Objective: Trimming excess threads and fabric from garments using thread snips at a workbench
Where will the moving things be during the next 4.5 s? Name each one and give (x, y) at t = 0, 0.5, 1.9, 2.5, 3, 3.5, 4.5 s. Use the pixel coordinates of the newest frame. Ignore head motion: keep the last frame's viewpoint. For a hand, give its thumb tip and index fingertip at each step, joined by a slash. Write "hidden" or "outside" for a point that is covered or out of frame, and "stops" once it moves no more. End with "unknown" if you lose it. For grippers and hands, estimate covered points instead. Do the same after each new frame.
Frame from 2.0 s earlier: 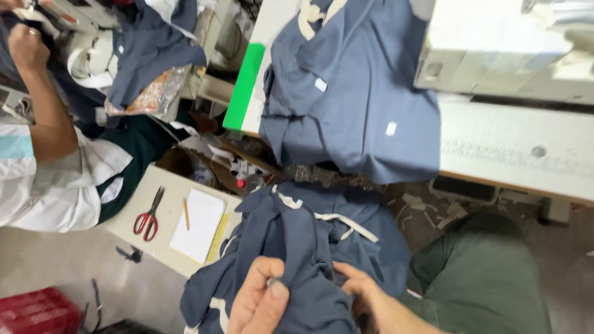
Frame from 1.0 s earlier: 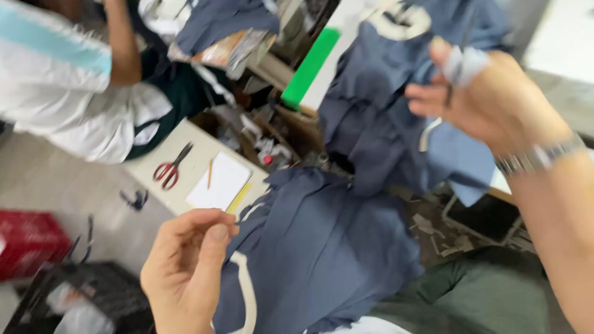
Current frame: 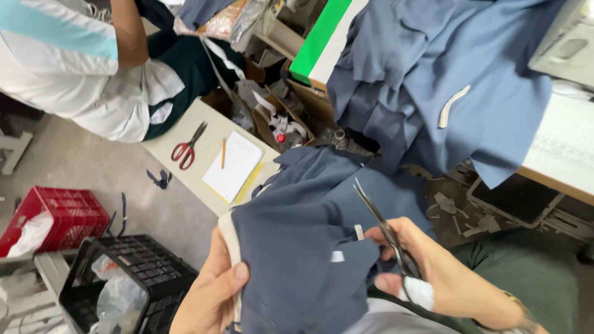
black metal scissors: (391, 238) (380, 234) (362, 263) (368, 270) (398, 263) (377, 278) (373, 272)
blue shirt with cream collar: (302, 260) (301, 226) (330, 225) (334, 227) stops
left hand: (247, 264)/(247, 210) (316, 283)/(350, 274) (341, 256)/(343, 257) (342, 266)/(341, 265) (334, 260)/(337, 258) (333, 251)/(333, 254) (342, 266)/(336, 269)
right hand: (377, 278)/(371, 242) (368, 259)/(373, 245) (367, 314)/(355, 249) (377, 322)/(355, 259) (400, 313)/(374, 254) (385, 324)/(355, 267) (381, 324)/(356, 267)

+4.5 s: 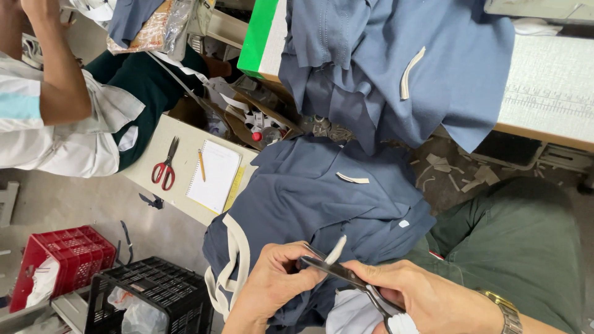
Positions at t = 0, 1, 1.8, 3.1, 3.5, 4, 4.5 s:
black metal scissors: (352, 277) (376, 234) (366, 228) (388, 224) (426, 236) (444, 234) (472, 278)
blue shirt with cream collar: (314, 227) (301, 259) (299, 256) (329, 250) (343, 247) (337, 239) (340, 232)
left hand: (325, 271)/(318, 277) (400, 328)/(405, 315) (334, 305)/(335, 291) (329, 254)/(319, 249) (365, 252)/(359, 251) (379, 250)/(381, 248) (398, 246)/(402, 245)
right hand: (367, 333)/(333, 276) (364, 275)/(363, 243) (357, 268)/(360, 243) (380, 252)/(383, 235) (410, 270)/(415, 251) (438, 270)/(438, 246) (513, 326)/(442, 254)

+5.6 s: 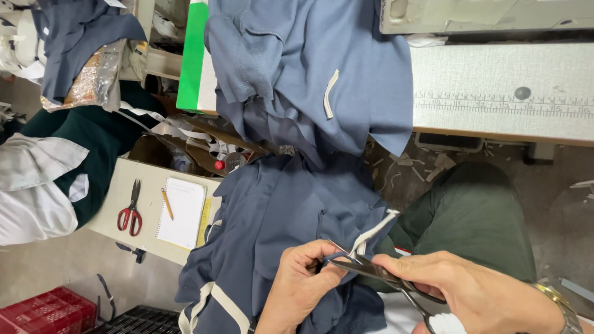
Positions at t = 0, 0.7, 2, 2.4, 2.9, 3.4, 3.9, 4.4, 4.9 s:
black metal scissors: (379, 272) (375, 278) (382, 278) (398, 245) (259, 175) (306, 217) (329, 238) (332, 230) (297, 227)
blue shirt with cream collar: (292, 250) (294, 249) (290, 251) (289, 250) (285, 245) (303, 155) (320, 69) stops
blue shirt with cream collar: hidden hidden hidden hidden hidden (202, 310) (237, 284) (242, 270) (260, 262)
left hand: (348, 264)/(352, 266) (346, 267)/(349, 269) (352, 268)/(358, 273) (346, 268)/(349, 268) (242, 291)/(234, 274) outside outside (211, 308)/(205, 283) (254, 233)/(269, 210)
right hand: (410, 331)/(380, 260) (405, 329)/(378, 263) outside/(373, 269) (396, 313)/(379, 249) (261, 264)/(249, 217) unknown

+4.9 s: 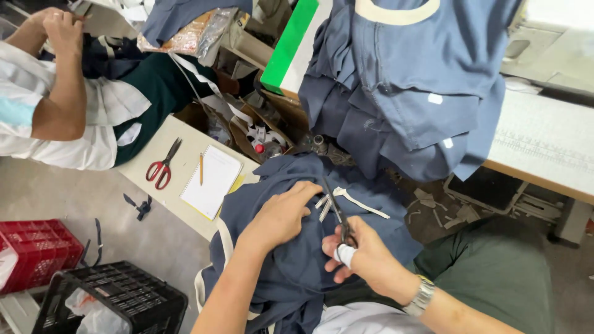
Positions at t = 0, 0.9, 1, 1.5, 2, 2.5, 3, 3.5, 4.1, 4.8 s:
black metal scissors: (342, 221) (370, 269) (367, 266) (362, 269) (357, 269) (356, 269) (358, 273) (381, 278) (374, 283) (358, 279)
blue shirt with cream collar: (302, 241) (311, 227) (311, 228) (312, 231) (312, 232) (313, 230) (318, 227) stops
left hand: (300, 213)/(320, 197) (316, 242)/(324, 241) (318, 246)/(326, 241) (323, 256)/(322, 258) (321, 251)/(324, 252) (328, 261)/(324, 262) (332, 272)/(325, 273) (319, 264)/(321, 263) (324, 275)/(327, 257) (332, 278)/(338, 271)
right hand: (332, 246)/(339, 236) (385, 318)/(358, 258) (380, 319)/(354, 254) (376, 321)/(347, 260) (366, 324)/(341, 258) (364, 332)/(337, 261) (375, 333)/(341, 272) (405, 328)/(364, 272) (411, 292)/(353, 278) (378, 331)/(343, 273)

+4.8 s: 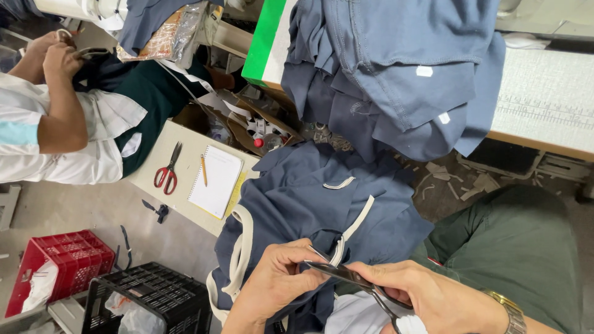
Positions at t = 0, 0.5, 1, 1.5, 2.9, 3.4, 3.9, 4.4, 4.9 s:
black metal scissors: (353, 276) (355, 280) (363, 282) (383, 256) (409, 215) (395, 233) (395, 274) (392, 261) (388, 270)
blue shirt with cream collar: (311, 227) (313, 227) (313, 227) (292, 249) (317, 241) (313, 243) (316, 236) stops
left hand: (330, 275)/(335, 267) (332, 277)/(333, 275) (334, 279)/(328, 283) (330, 287)/(336, 270) (331, 210)/(316, 216) (308, 230)/(303, 241) (336, 255)/(345, 249) (334, 242)/(342, 239) (347, 252)/(354, 253)
right hand: (375, 331)/(339, 271) outside/(336, 281) (381, 327)/(344, 284) (380, 282)/(373, 259) (396, 253)/(400, 231) (391, 273)/(385, 251) (427, 326)/(385, 257) (431, 332)/(382, 247) outside/(367, 257)

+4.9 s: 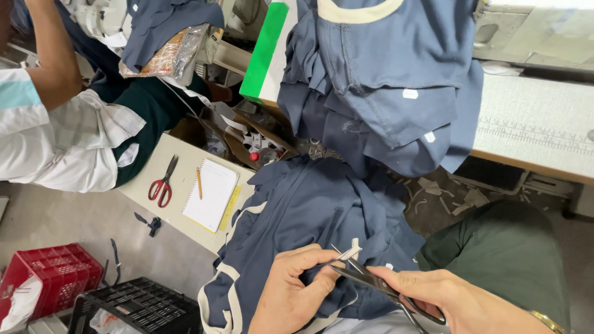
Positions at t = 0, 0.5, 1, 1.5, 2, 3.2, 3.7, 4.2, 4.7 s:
black metal scissors: (378, 283) (379, 280) (398, 279) (381, 281) (375, 277) hidden hidden hidden (351, 258)
blue shirt with cream collar: (311, 246) (314, 244) (310, 244) (314, 245) (315, 244) (373, 236) (376, 181) (379, 114) (379, 114)
left hand: (339, 265)/(346, 266) (351, 268)/(361, 272) (341, 274)/(343, 273) (353, 272)/(359, 269) (357, 268)/(362, 268) (367, 231)/(367, 225) (133, 308)/(107, 282) (249, 325)/(228, 318) outside/(246, 306)
right hand: outside/(359, 270) (381, 287)/(389, 297) outside/(385, 270) outside/(362, 269) outside/(358, 269) unknown

